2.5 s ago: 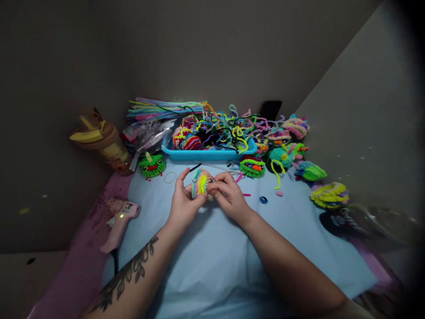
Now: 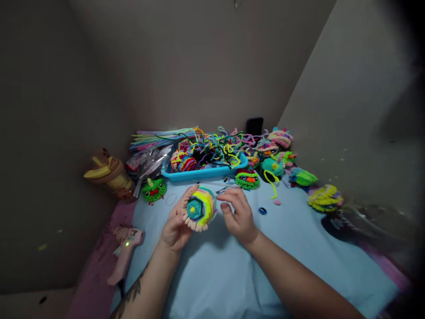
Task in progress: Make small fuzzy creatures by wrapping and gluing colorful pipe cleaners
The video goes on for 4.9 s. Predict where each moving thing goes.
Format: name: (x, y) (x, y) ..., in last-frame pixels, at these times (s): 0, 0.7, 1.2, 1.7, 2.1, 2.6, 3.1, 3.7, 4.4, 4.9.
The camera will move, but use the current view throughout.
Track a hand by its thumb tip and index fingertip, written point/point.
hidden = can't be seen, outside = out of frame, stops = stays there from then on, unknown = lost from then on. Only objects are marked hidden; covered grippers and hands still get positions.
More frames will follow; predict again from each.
round multicolored pipe cleaner creature: (199, 209) (200, 202) (200, 204) (204, 209) (200, 200) (212, 203) (197, 200) (193, 205) (194, 204) (196, 202)
left hand: (189, 214)/(194, 188) (204, 207)/(189, 190) (208, 213)/(192, 194) (200, 205)/(195, 193) (190, 202)/(189, 195) (208, 212)/(197, 199) (191, 201)/(186, 192) (204, 209)/(183, 191) (202, 207)/(186, 191) (200, 205)/(187, 192)
right hand: (225, 204)/(217, 198) (217, 207)/(212, 206) (210, 212)/(205, 211) (211, 208)/(207, 206) (206, 214)/(210, 191) (215, 203)/(211, 191) (214, 208)/(204, 192) (206, 207)/(202, 201) stops

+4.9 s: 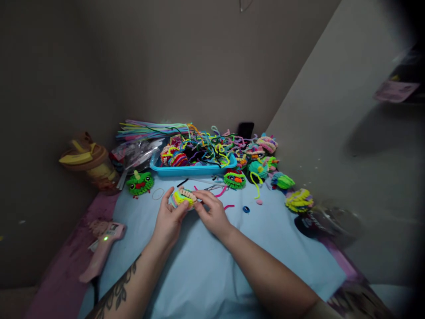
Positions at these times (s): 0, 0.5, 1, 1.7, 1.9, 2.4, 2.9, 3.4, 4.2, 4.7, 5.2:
round multicolored pipe cleaner creature: (185, 198) (184, 201) (184, 198) (185, 198) (186, 199) (186, 198) (185, 196) (196, 192) (190, 204) (191, 203) (188, 208)
left hand: (189, 202)/(176, 188) (191, 202)/(178, 188) (191, 204)/(177, 189) (189, 203)/(176, 189) (190, 203)/(175, 190) (189, 202)/(175, 190) (190, 203)/(177, 189) (195, 208)/(182, 189) (189, 202)/(178, 188) (188, 201)/(180, 189) (184, 201)/(176, 187)
right hand: (196, 202)/(191, 196) (198, 201)/(190, 195) (197, 200)/(195, 194) (200, 201)/(195, 201) (201, 201)/(195, 201) (200, 199)/(196, 200) (197, 202)/(194, 198) (210, 197)/(207, 195) (199, 201)/(195, 201) (200, 201)/(198, 205) (198, 206)/(195, 211)

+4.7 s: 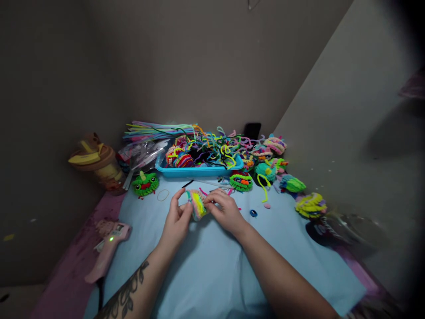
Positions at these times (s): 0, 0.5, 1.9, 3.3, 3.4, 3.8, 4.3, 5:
round multicolored pipe cleaner creature: (197, 205) (193, 210) (188, 206) (189, 208) (189, 208) (189, 209) stops
left hand: (194, 203)/(185, 191) (190, 203)/(181, 188) (178, 212)/(170, 192) (180, 219)/(180, 190) (178, 219)/(179, 190) (178, 221)/(179, 191) (177, 223)/(179, 193) (179, 225)/(181, 193)
right hand: (206, 204)/(204, 207) (204, 208)/(200, 213) (199, 214)/(196, 196) (205, 203)/(198, 194) (206, 201)/(199, 192) (203, 194)/(196, 192) (208, 152)/(205, 152) (203, 151)/(204, 155)

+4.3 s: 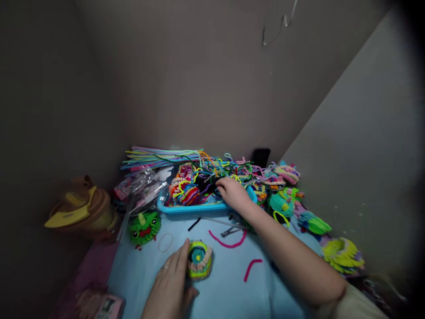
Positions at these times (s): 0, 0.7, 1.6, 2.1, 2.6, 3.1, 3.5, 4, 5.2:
light pink pipe cleaner: hidden hidden hidden (221, 153) (258, 96) (223, 170) (280, 127) (207, 247) (212, 270)
light pink pipe cleaner: hidden hidden hidden (218, 154) (253, 95) (221, 171) (276, 132) (203, 253) (207, 275)
looped neon yellow pipe cleaner: hidden hidden hidden hidden (245, 121) (220, 180) (262, 153) (210, 298) outside
tangle of colorful pipe cleaners: (227, 177) (229, 178) (230, 176) (229, 178) (233, 169) (232, 184) (235, 181) stops
left hand: (186, 289)/(188, 241) (189, 293)/(190, 243) (189, 291)/(189, 242) (189, 288)/(188, 242) (190, 284)/(189, 242) (189, 282)/(188, 242) (191, 282)/(186, 241) (208, 300)/(201, 257) (200, 275)/(200, 269)
right hand: (219, 186)/(215, 186) (212, 183)/(213, 185) (205, 174)/(204, 171) (214, 156)/(214, 157) (250, 97)/(250, 96) (226, 177)/(220, 170) (276, 135)/(269, 138) (205, 249)/(199, 252) (227, 273)/(223, 277)

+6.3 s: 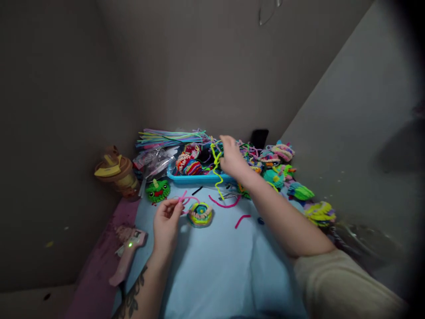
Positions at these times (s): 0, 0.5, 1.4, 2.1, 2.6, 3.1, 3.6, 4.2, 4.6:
light pink pipe cleaner: (187, 200) (206, 209) (216, 217) (216, 216) (215, 217) (214, 226) (207, 223) (206, 214) (209, 221)
light pink pipe cleaner: (184, 203) (203, 210) (213, 222) (211, 224) (201, 213) (171, 216) (180, 213) stops
looped neon yellow pipe cleaner: (216, 156) (202, 176) stops
left hand: (182, 203)/(178, 201) (199, 215)/(200, 215) (205, 223)/(207, 222) (204, 221)/(206, 220) (194, 213)/(196, 214) (193, 214)/(197, 206) (201, 221)/(204, 221) (196, 217)/(201, 215) (207, 224)/(210, 222)
right hand: (218, 157)/(215, 142) (207, 208)/(202, 214) (219, 209)/(216, 217) (213, 211)/(216, 212) (222, 207)/(223, 202) (217, 214)/(218, 209) (213, 226)/(210, 224) (215, 214)/(216, 221) (211, 222)/(210, 226)

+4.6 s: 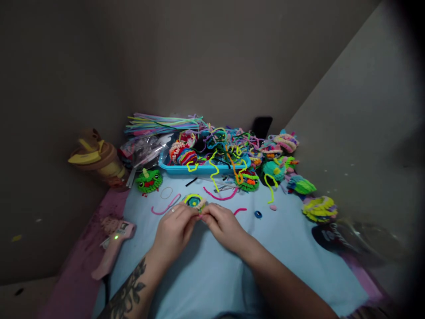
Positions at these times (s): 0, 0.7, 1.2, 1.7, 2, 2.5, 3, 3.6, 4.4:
light pink pipe cleaner: (200, 215) (198, 218) (199, 217) (201, 216) (207, 222) (199, 214) (201, 216) (200, 214) (205, 218)
right hand: (203, 216)/(201, 221) (204, 217)/(200, 219) (204, 219)/(199, 215) (206, 215)/(202, 218) (206, 213)/(210, 218) (205, 214)/(199, 213) (207, 211)/(205, 215) (203, 212)/(203, 212) (206, 212)/(208, 216)

